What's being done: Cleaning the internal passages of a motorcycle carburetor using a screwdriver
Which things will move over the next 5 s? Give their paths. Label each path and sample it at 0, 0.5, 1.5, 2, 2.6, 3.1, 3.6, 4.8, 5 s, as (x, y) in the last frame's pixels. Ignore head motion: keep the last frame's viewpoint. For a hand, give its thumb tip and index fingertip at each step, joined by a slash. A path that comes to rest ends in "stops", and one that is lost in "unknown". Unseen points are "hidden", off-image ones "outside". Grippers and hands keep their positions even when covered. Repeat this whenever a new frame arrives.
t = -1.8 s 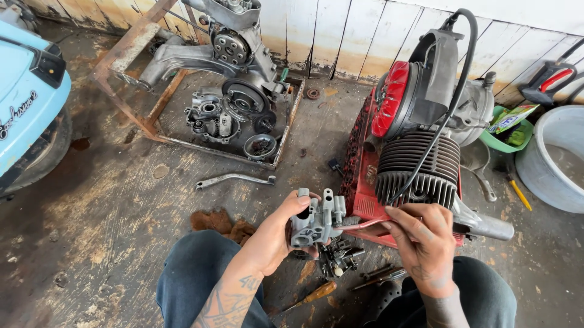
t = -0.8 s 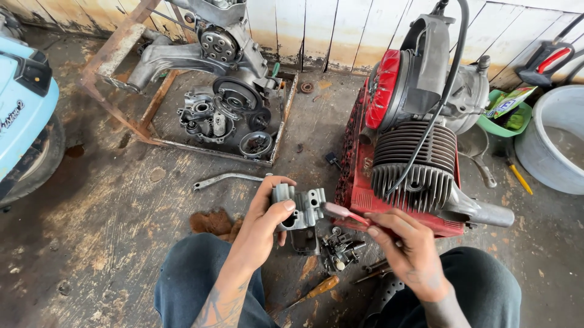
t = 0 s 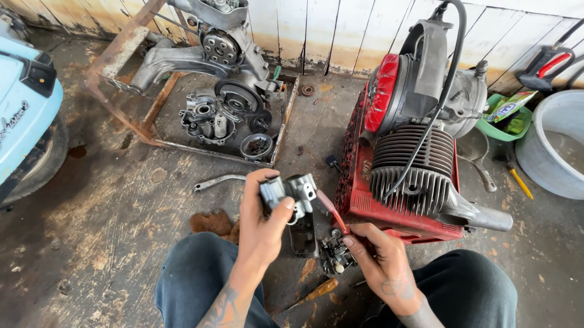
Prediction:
silver carburetor body: (288, 195) (316, 213) (284, 196) (280, 191) (299, 201) (305, 200) (316, 219) stops
red and pink toothbrush: (335, 214) (354, 207) (328, 216) (332, 213) (353, 207) (348, 220) (376, 226) (374, 219) (355, 238)
left hand: (289, 206)/(279, 176) (317, 220)/(309, 192) (280, 207)/(270, 177) (265, 202)/(266, 177) (272, 195)/(304, 187) (277, 195)/(314, 187) (292, 206)/(317, 197) (290, 198)/(320, 207) (289, 198)/(321, 207)
right hand: (349, 242)/(347, 233) (364, 231)/(365, 220) (341, 240)/(340, 223) (352, 235)/(348, 216) (368, 221)/(367, 203) (369, 229)/(368, 211) (394, 231)/(392, 212) (391, 230)/(388, 213) (380, 239)/(375, 221)

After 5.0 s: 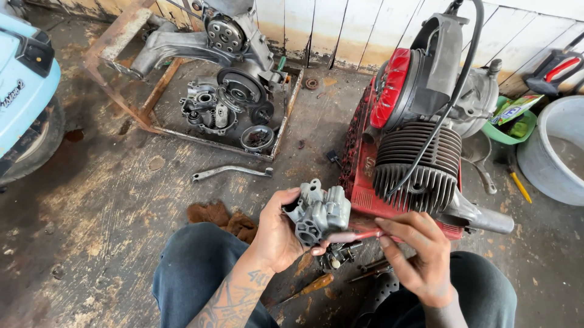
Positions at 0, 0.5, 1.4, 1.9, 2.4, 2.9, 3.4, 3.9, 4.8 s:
silver carburetor body: (318, 211) (314, 205) (323, 205) (323, 204) (317, 197) (309, 195) stops
red and pink toothbrush: (358, 236) (370, 218) (352, 217) (343, 220) (337, 229) (352, 222) (338, 231) (339, 229) (350, 220)
left hand: (294, 192)/(326, 203) (289, 186)/(325, 195) (301, 189)/(330, 194) (301, 188)/(329, 194) (291, 185)/(324, 189) (283, 183)/(321, 184) (280, 182)/(321, 184) (277, 182)/(318, 181) (281, 185)/(317, 179)
right hand: (383, 239)/(380, 221) (387, 232)/(385, 213) (371, 229)/(369, 210) (370, 225)/(369, 208) (363, 236)/(361, 217) (370, 233)/(369, 214) (365, 236)/(364, 217) (367, 236)/(366, 216) (373, 233)/(372, 214)

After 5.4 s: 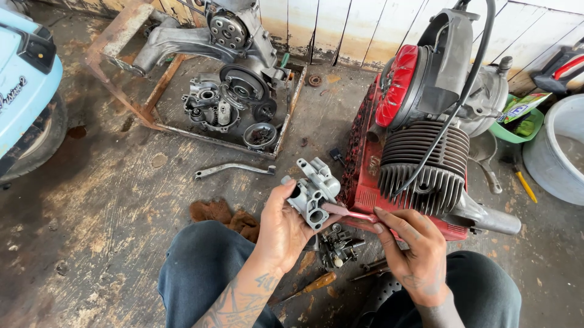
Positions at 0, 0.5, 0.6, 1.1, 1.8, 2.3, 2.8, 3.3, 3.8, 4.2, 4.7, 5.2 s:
silver carburetor body: (314, 192) (317, 192) (318, 193) (309, 187) (319, 193) (319, 192) (315, 188) (298, 179) (317, 191) (317, 191) (316, 191) (325, 194)
red and pink toothbrush: (351, 214) (350, 215) (349, 217) (344, 212) (355, 212) (361, 208) (356, 207) (356, 205) (340, 217) (354, 206) (345, 215) (338, 221)
left hand: (289, 184)/(325, 179) (295, 183)/(321, 178) (298, 184)/(318, 182) (296, 185)/(297, 185) (297, 182)/(328, 183) (307, 189)/(311, 187) (334, 210)/(303, 175) (297, 186)/(287, 167) (298, 182)/(322, 181) (295, 180)/(328, 180) (288, 178)/(329, 180) (298, 181)/(337, 185)
right hand: (377, 227)/(378, 208) (372, 231)/(370, 213) (375, 230)/(374, 212) (367, 230)/(363, 213) (371, 227)/(371, 211) (377, 226)/(379, 211) (376, 226)/(378, 210) (370, 228)/(370, 216) (357, 234)/(359, 216) (366, 230)/(370, 212) (364, 230)/(366, 212) (361, 232)/(363, 213)

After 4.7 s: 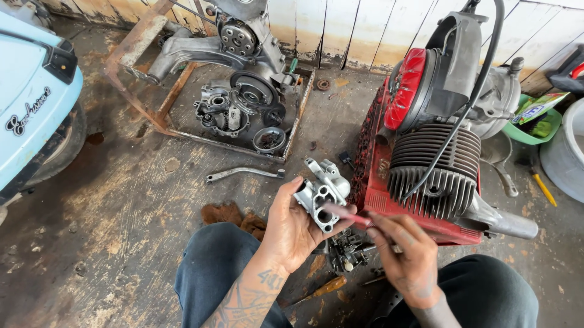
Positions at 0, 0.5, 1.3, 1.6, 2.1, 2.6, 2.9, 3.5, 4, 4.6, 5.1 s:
red and pink toothbrush: (352, 217) (345, 223) (356, 217) (357, 218) (361, 211) (343, 228) (345, 227) (339, 230) (356, 218) (356, 220) (342, 231)
left hand: (295, 180)/(336, 182) (305, 183)/(344, 187) (309, 184)/(346, 190) (309, 184)/(347, 192) (305, 182)/(344, 187) (303, 183)/(341, 186) (301, 181)/(338, 183) (296, 180)/(330, 179) (290, 179)/(326, 175) (288, 177)/(327, 175) (285, 176)/(326, 178)

